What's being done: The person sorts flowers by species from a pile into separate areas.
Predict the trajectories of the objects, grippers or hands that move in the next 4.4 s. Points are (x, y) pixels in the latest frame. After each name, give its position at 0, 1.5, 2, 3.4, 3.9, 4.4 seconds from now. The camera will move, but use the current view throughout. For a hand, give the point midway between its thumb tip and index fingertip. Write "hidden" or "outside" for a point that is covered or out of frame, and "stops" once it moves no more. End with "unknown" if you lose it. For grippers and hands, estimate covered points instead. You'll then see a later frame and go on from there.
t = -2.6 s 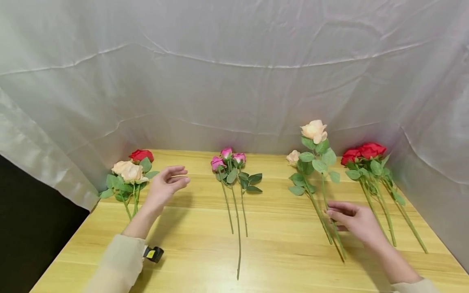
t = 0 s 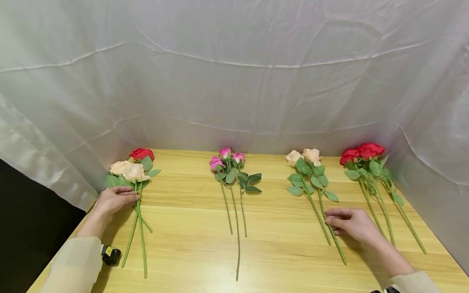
leafless cream rose: (140, 217) (155, 205) (180, 189) (236, 188) (246, 194) (252, 192)
left hand: (137, 192) (149, 174) (171, 162) (228, 159) (239, 160) (245, 160)
right hand: (326, 216) (334, 189) (314, 177) (248, 196) (248, 200) (256, 200)

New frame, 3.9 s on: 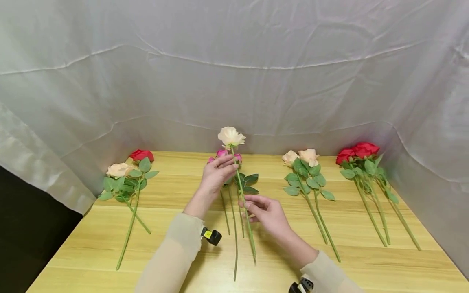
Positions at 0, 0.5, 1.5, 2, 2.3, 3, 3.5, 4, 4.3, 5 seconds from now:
leafless cream rose: (243, 194) (249, 192) (286, 187) (299, 192) (303, 195) (300, 201) stops
left hand: (236, 161) (242, 160) (202, 168) (160, 173) (147, 178) (135, 189) stops
right hand: (245, 200) (253, 201) (288, 195) (301, 197) (304, 199) (302, 205) stops

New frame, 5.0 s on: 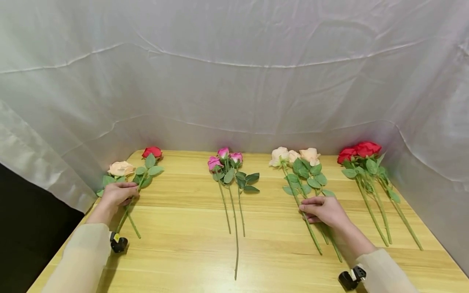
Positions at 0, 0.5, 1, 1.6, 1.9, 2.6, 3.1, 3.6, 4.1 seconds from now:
red rose: (131, 203) (127, 200) (132, 194) (139, 186) (150, 180) (190, 172) (220, 174) (239, 180) (249, 187)
left hand: (140, 188) (138, 184) (141, 179) (150, 170) (162, 163) (195, 155) (221, 156) (239, 162) (250, 168)
right hand: (301, 205) (302, 203) (306, 200) (303, 193) (298, 184) (262, 182) (246, 187) (248, 193) (253, 197)

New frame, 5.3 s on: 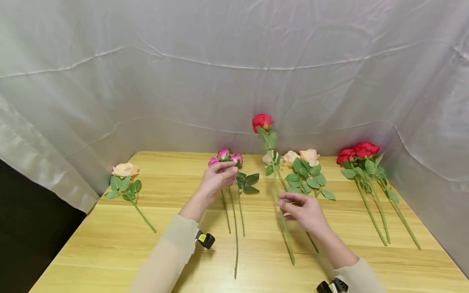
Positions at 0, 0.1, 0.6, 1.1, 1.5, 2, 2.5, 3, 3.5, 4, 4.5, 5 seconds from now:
red rose: (278, 189) (284, 189) (316, 193) (349, 195) (363, 197) (366, 206) (365, 206) (363, 208) (362, 208) stops
short-stemmed leafy peach rose: (133, 200) (133, 200) (133, 200) (133, 200) (133, 200) (133, 200) (137, 195) (137, 196) (134, 197) (135, 197) (135, 197) (139, 192)
left hand: (238, 167) (230, 167) (185, 169) (142, 177) (125, 188) (124, 191) (128, 187) (128, 188) (133, 186) (133, 186) (132, 186) (137, 179)
right hand: (281, 200) (287, 200) (318, 201) (348, 204) (363, 207) (371, 212) (369, 213) (368, 214) (368, 214) (368, 215) (369, 214) (371, 197)

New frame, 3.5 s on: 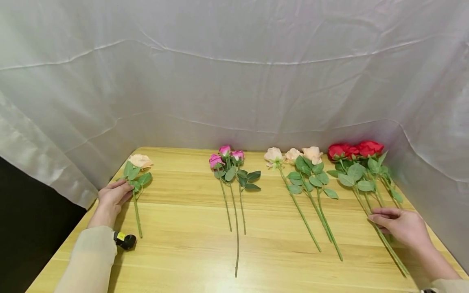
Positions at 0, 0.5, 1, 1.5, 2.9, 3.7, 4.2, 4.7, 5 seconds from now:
short-stemmed leafy peach rose: (134, 194) (135, 193) (135, 194) (139, 188) (218, 177) (251, 185) (263, 190) (277, 191) (289, 189)
left hand: (133, 183) (134, 183) (133, 182) (138, 176) (208, 162) (246, 169) (258, 171) (272, 171) (281, 169)
right hand: (371, 214) (371, 214) (372, 214) (375, 197) (289, 176) (262, 190) (267, 194) (280, 194) (290, 191)

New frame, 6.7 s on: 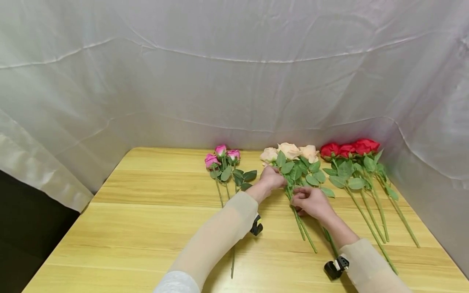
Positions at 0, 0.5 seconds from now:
right hand: (293, 196) (299, 187)

